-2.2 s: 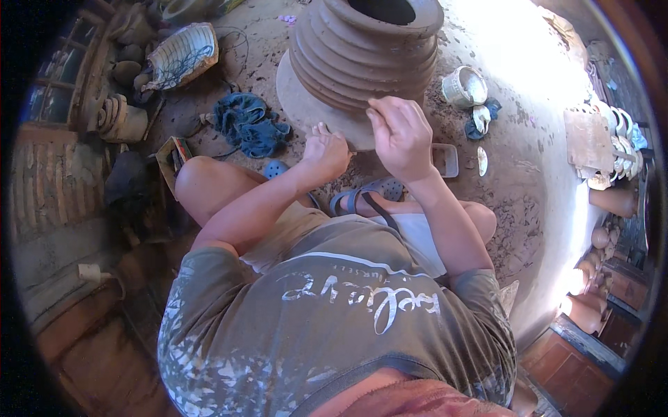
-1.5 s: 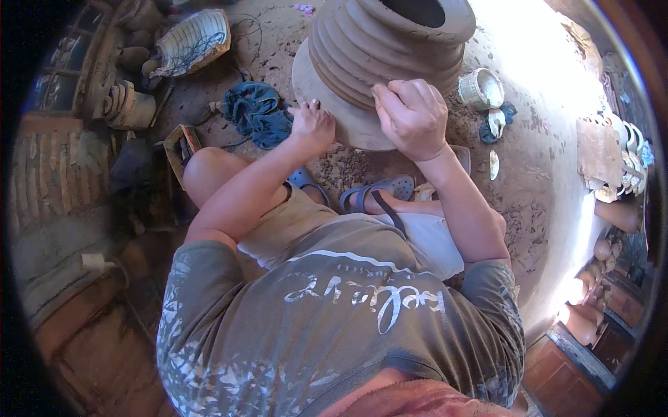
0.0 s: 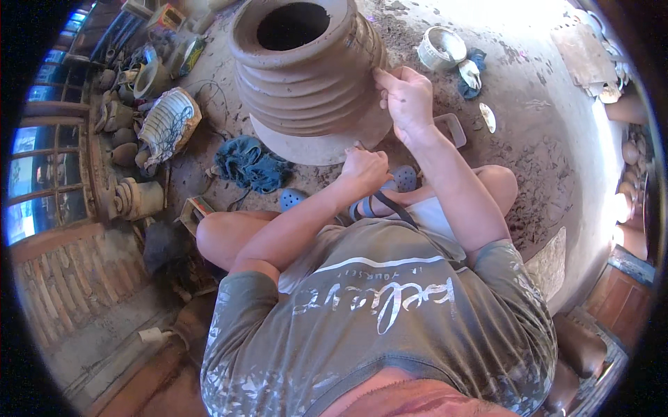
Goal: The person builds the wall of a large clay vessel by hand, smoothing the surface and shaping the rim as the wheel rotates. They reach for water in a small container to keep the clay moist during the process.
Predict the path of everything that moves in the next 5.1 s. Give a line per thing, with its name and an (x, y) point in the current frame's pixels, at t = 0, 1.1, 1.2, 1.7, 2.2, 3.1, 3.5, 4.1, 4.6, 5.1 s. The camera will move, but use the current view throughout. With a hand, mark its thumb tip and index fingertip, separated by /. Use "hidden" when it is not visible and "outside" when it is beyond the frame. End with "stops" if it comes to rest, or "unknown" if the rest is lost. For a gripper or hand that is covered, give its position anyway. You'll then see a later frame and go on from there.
round pottery wheel: (322, 140) (338, 132) (338, 132) (338, 132) (327, 139) (327, 143) (329, 144) (318, 143) (314, 144) (321, 146)
small lump of clay: hidden (357, 175) (359, 178) (327, 166) (336, 170) hidden hidden hidden hidden hidden
left hand: (389, 177)/(374, 166) (351, 149)/(362, 173) (352, 152)/(367, 179) (346, 168)/(332, 171) (340, 177)/(319, 166) (312, 167)/(294, 159) (281, 157)/(270, 138) (290, 153)/(279, 134) (311, 159)/(292, 142) (272, 144)/(268, 121)
right hand: (373, 71)/(379, 81) (376, 176)/(375, 164) (374, 191)/(371, 176) (376, 178)/(373, 170) (385, 112)/(385, 108) (344, 98)/(358, 99) (360, 85)/(376, 82) (331, 125)/(326, 115) (321, 131)/(322, 126) (348, 116)/(346, 113)

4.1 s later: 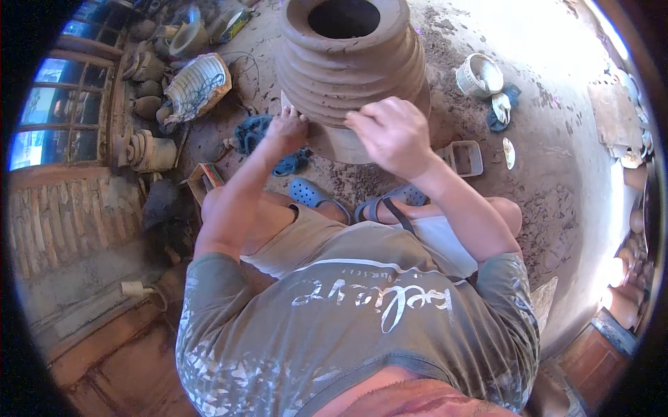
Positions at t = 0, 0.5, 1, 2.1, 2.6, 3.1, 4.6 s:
round pottery wheel: (340, 140) (336, 139) (342, 143) (380, 125) (354, 137) stops
small lump of clay: hidden hidden hidden hidden (355, 171) (367, 170) (346, 158)
left hand: (311, 143)/(304, 122) (330, 154)/(315, 133) (294, 130)/(296, 107) (343, 159)/(338, 137) (349, 147)/(362, 176) (376, 167)/(380, 178) (354, 166)/(324, 143)
right hand: (360, 125)/(357, 115) (349, 129)/(351, 124) (378, 121)/(377, 117) (345, 156)/(368, 104) (360, 188)/(357, 166) (381, 183)/(379, 169) (398, 89)/(404, 80)

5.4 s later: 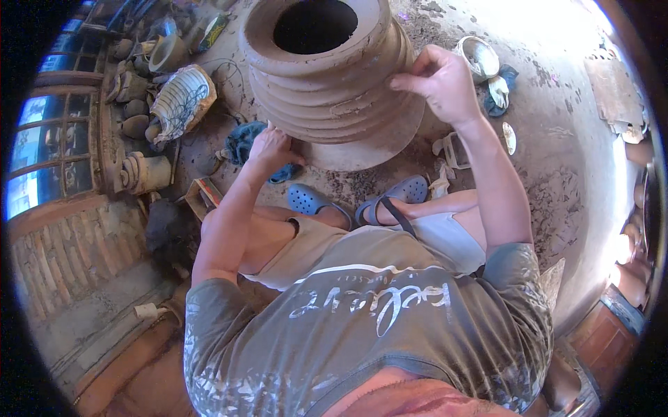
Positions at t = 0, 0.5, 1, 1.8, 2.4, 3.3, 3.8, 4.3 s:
large ribbed clay vessel: (327, 67) (326, 66) (332, 60) (333, 62) (333, 62) (333, 62) (338, 60) (340, 57)
small lump of clay: hidden hidden (350, 156) (352, 193) (342, 159) (352, 181) (362, 168) (365, 169)
left hand: (304, 166)/(293, 132) (329, 170)/(305, 141) (355, 168)/(333, 151) (344, 164)/(366, 186) (353, 159)/(341, 157) (357, 159)/(354, 172) (367, 176)/(344, 167) (370, 180)/(349, 166)
right hand: (392, 81)/(411, 73) (400, 103)/(403, 59) (375, 130)/(384, 87) (367, 194)/(361, 180) (384, 181)/(382, 177) (379, 189)/(383, 182) (408, 153)/(410, 153) (393, 145)/(395, 139)

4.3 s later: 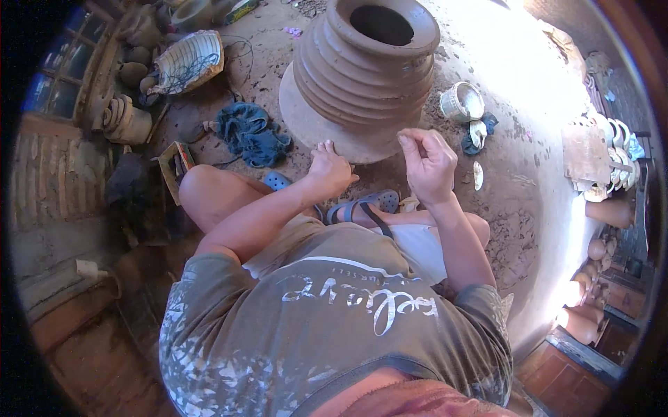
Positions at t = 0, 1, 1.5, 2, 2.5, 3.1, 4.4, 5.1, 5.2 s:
round pottery wheel: (351, 136) (345, 136) (342, 139) (345, 142) (337, 140) (331, 139) (343, 141) (366, 129) (366, 135)
small lump of clay: (351, 169) hidden hidden hidden hidden hidden hidden (314, 143) (332, 150)
left hand: (354, 179)/(336, 163) (334, 163)/(315, 150) (291, 137)/(284, 115) (284, 133)/(280, 113) (341, 178)/(327, 159) (358, 185)/(353, 173) (287, 125)/(283, 114) (322, 153)/(316, 148) (330, 144)/(329, 155)
right hand: (402, 138)/(405, 134) (362, 102)/(360, 99) (374, 104)/(370, 99) (424, 107)/(433, 91) (397, 118)/(420, 84) (383, 124)/(385, 114) (434, 97)/(439, 85) (345, 157)/(348, 142) (346, 166)/(354, 152)

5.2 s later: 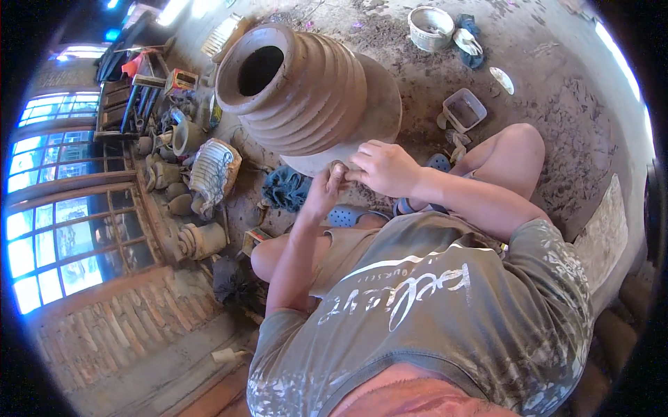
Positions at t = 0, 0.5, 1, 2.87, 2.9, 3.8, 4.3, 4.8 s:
round pottery wheel: (357, 131) (357, 131) (357, 131) (356, 152) (356, 152) (363, 136) stops
small lump of clay: (340, 171) (357, 170) (367, 179) hidden hidden hidden (391, 184) (434, 155)
left hand: (338, 166)/(350, 172) (357, 166)/(374, 166) (351, 161)/(369, 172) (308, 176)/(300, 168) (311, 177)/(302, 169) (381, 170)/(366, 162) (374, 162)/(408, 185) (417, 123)/(435, 141)
right hand: (353, 179)/(351, 164) (373, 179)/(370, 169) (382, 173)/(375, 163) (343, 54)/(336, 38) (346, 65)/(335, 46) (313, 183)/(288, 153) (399, 196)/(396, 174) (447, 166)/(452, 142)

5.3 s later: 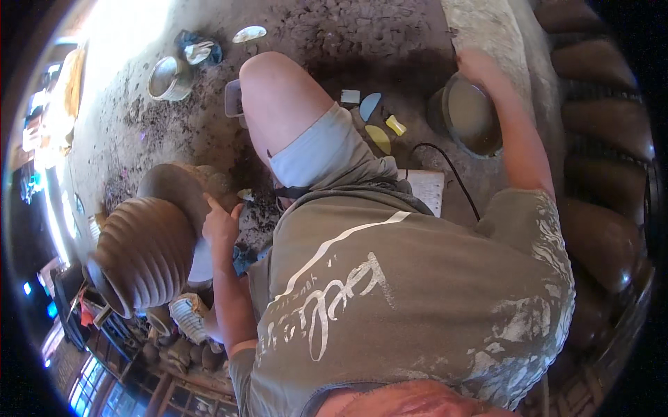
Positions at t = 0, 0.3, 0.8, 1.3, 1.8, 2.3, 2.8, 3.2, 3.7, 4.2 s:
large ribbed clay vessel: (141, 254) (141, 254) (141, 254) (141, 254) (141, 254) (141, 254) (141, 254) (141, 254) (141, 254) (146, 238)
round pottery wheel: (183, 206) (187, 204) (205, 224) (205, 224) (205, 224) (205, 224) (205, 224) (205, 224) (205, 224) (216, 224)
small lump of clay: hidden hidden hidden (239, 266) (210, 299) (218, 294) hidden hidden hidden hidden
left hand: (237, 202)/(204, 193) (245, 216)/(216, 211) (260, 215)/(248, 221) (244, 254)/(242, 250) (204, 300)/(202, 295) (211, 285)/(215, 284) (226, 243)/(242, 229) (228, 242)/(240, 231) (219, 242)/(235, 231) (233, 238)/(227, 249)
right hand: (461, 63)/(460, 62) (469, 116)/(465, 113) (397, 28)/(390, 10) (195, 169)/(210, 164) (225, 271)/(233, 272) (232, 280)/(234, 274) (248, 246)/(245, 242) (246, 250)/(234, 238) (239, 241)/(235, 236) (203, 209)/(198, 206)

